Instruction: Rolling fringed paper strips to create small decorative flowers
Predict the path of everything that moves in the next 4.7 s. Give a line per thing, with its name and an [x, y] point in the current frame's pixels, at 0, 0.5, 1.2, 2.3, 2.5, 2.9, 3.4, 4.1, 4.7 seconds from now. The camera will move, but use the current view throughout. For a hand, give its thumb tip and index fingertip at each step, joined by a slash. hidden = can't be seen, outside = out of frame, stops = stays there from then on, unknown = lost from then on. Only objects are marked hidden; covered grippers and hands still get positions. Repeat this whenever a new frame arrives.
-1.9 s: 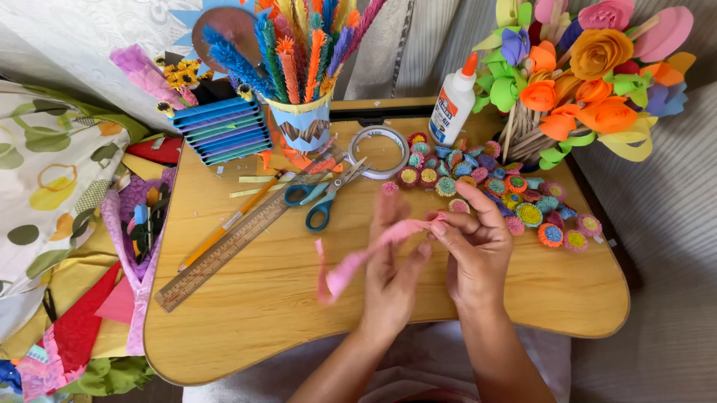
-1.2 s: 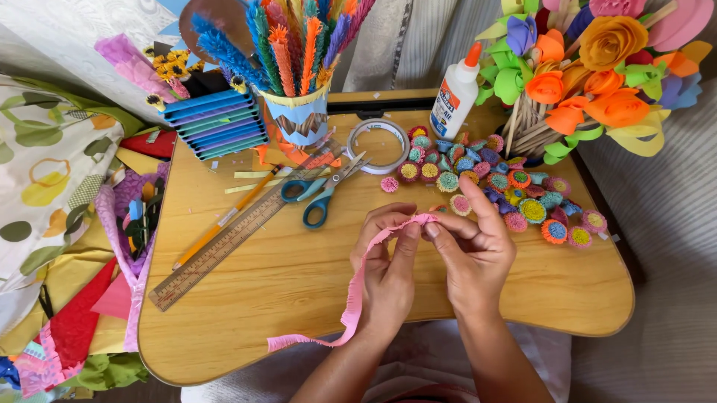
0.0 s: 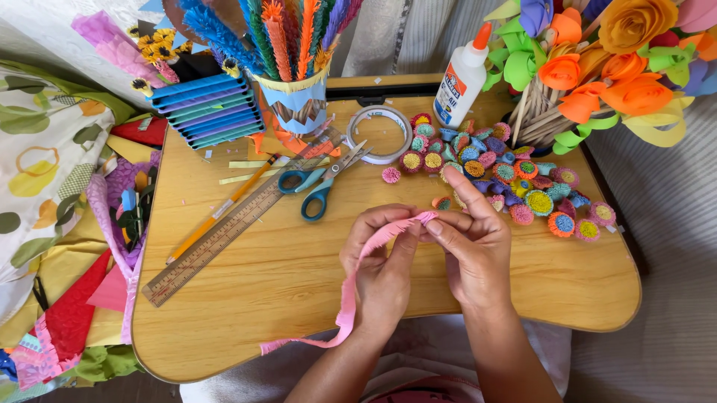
pink fringed paper strip: [350, 282] [349, 270] [358, 265] [360, 265] [360, 266] [361, 266] [363, 265] [368, 266] [375, 270]
left hand: [416, 222]/[407, 216] [415, 224]/[405, 219] [407, 224]/[407, 221] [412, 230]/[411, 231] [412, 230]/[412, 231] [412, 230]/[412, 231] [414, 231]/[415, 232] [419, 239]/[419, 235] [428, 246]/[428, 231]
right hand: [429, 226]/[451, 172] [425, 228]/[448, 174] [425, 225]/[460, 170] [427, 227]/[460, 169] [427, 227]/[462, 169] [426, 228]/[463, 169] [426, 231]/[461, 171] [428, 236]/[450, 172] [430, 234]/[444, 192]

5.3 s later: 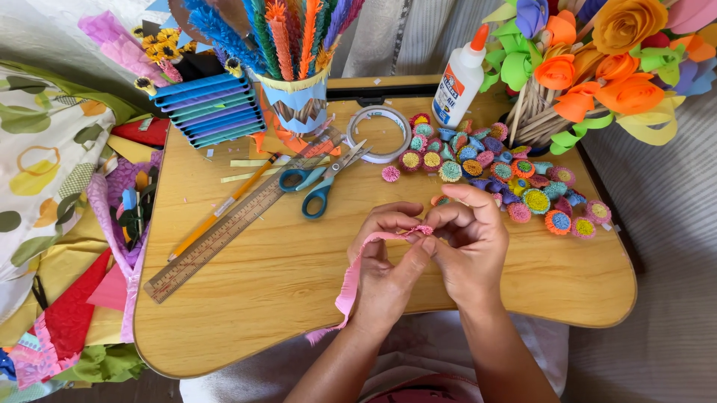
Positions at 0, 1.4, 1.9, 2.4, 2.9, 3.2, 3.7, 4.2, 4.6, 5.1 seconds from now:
pink fringed paper strip: [354, 266] [329, 252] [332, 255] [333, 255] [336, 260] [332, 261] [342, 259] [347, 261] [355, 262] [358, 260]
left hand: [436, 239]/[417, 226] [404, 227]/[399, 220] [408, 224]/[403, 221] [420, 225]/[408, 222] [417, 223]/[410, 221] [412, 219]/[403, 218] [416, 224]/[407, 222] [412, 227]/[405, 229] [414, 225]/[414, 223] [411, 226]/[410, 225]
right hand: [414, 238]/[448, 186] [405, 235]/[415, 216] [406, 228]/[416, 212] [408, 222]/[411, 214] [421, 225]/[409, 202] [415, 229]/[407, 207] [416, 232]/[415, 216] [420, 233]/[418, 225] [422, 220]/[416, 215] [424, 224]/[423, 221]

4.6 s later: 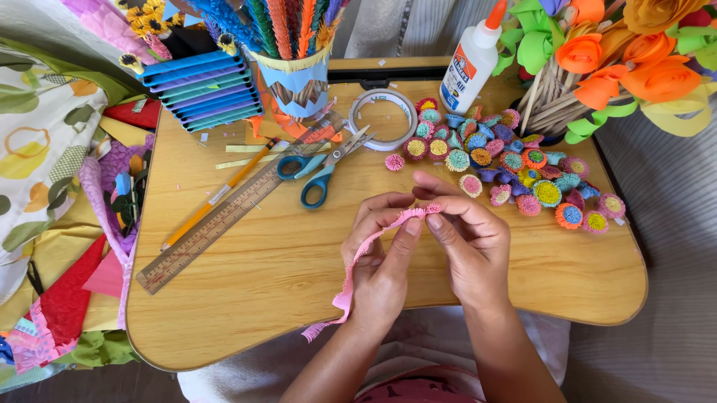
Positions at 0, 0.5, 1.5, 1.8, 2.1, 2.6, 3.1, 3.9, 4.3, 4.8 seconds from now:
pink fringed paper strip: [355, 256] [358, 254] [361, 253] [362, 254] [361, 260] [370, 268] stops
left hand: [418, 219]/[419, 216] [416, 220]/[415, 219] [415, 224]/[416, 223] [417, 224]/[419, 222] [420, 227]/[421, 225] [428, 234]/[432, 229] [429, 238]/[433, 226] [417, 228]/[423, 225] [421, 229]/[428, 228] [439, 236]/[425, 222]
right hand: [427, 214]/[420, 207] [428, 218]/[428, 214] [428, 226]/[428, 216] [428, 227]/[428, 220] [431, 230]/[432, 221] [437, 233]/[443, 223] [436, 231]/[443, 219] [429, 237]/[445, 229] [430, 237]/[442, 232] [417, 229]/[441, 224]

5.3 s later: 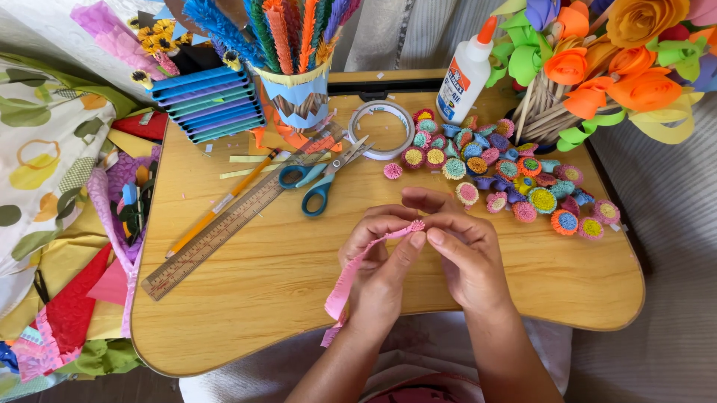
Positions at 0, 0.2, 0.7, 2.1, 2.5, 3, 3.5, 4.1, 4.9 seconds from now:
pink fringed paper strip: [348, 272] [363, 270] [383, 281] [365, 275] [363, 279] [364, 280] [365, 282] [364, 284] [352, 273]
left hand: [422, 235]/[413, 232] [423, 229]/[415, 219] [433, 232]/[423, 217] [409, 225]/[404, 226] [408, 225]/[404, 226] [412, 226]/[410, 227] [413, 227]/[413, 230] [414, 231]/[420, 231] [427, 240]/[419, 232]
right hand: [432, 233]/[415, 227] [427, 234]/[414, 224] [432, 223]/[421, 222] [424, 223]/[420, 217] [424, 222]/[422, 217] [423, 226]/[428, 225] [423, 230]/[432, 228] [424, 233]/[430, 230] [417, 239]/[433, 235]

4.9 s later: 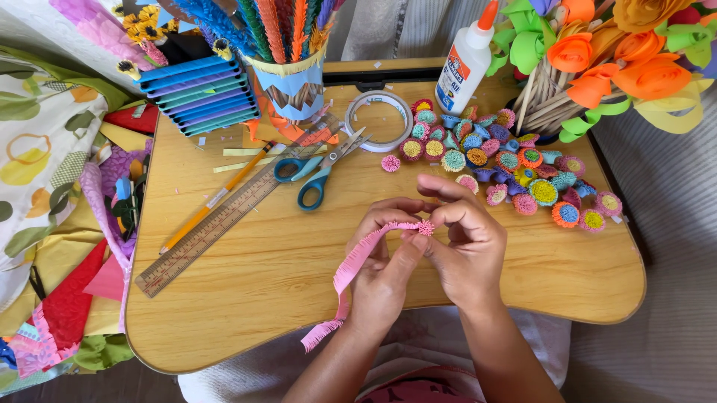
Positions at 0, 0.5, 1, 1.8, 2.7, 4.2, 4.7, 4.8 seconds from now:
pink fringed paper strip: [347, 269] [338, 263] [344, 267] [349, 273] [353, 275] [364, 283] stops
left hand: [424, 235]/[416, 228] [408, 225]/[405, 224] [413, 223]/[403, 222] [409, 225]/[411, 221] [410, 223]/[414, 220] [431, 231]/[426, 225] stops
right hand: [414, 234]/[431, 230] [418, 225]/[412, 205] [421, 229]/[417, 214] [434, 216]/[428, 207] [427, 221]/[425, 214] [425, 236]/[435, 223] [423, 228]/[424, 213] [423, 224]/[422, 209]

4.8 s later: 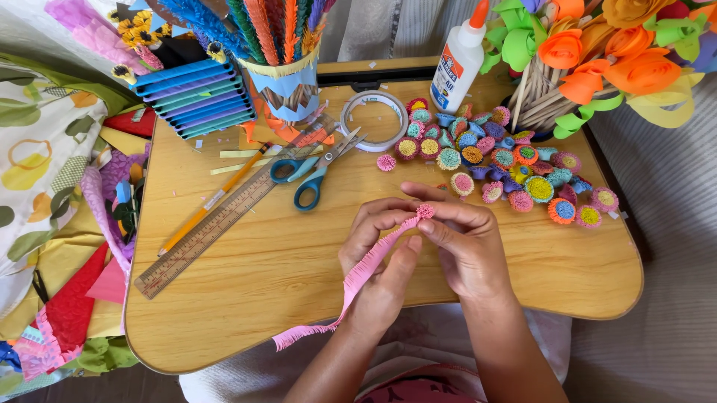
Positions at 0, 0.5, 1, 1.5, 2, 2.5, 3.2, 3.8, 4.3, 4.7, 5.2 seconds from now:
pink fringed paper strip: [356, 278] [349, 279] [350, 279] [351, 272] [348, 201] [291, 224] [287, 225] [283, 228] [280, 225] [276, 224] [275, 215]
left hand: [421, 233]/[418, 219] [404, 221]/[404, 221] [404, 225]/[409, 224] [408, 236]/[404, 201] [407, 273]/[404, 259] [397, 193]/[414, 179] [408, 195]/[405, 184] [401, 199]/[401, 180] [400, 203]/[400, 185] [397, 193]/[397, 182] [399, 190]/[399, 182]
right hand: [417, 223]/[416, 207] [414, 230]/[418, 217] [412, 233]/[422, 221] [420, 227]/[429, 214] [407, 214]/[414, 205] [399, 198]/[401, 189] [410, 185]/[400, 180] [398, 190]/[388, 184] [400, 188]/[398, 180] stops

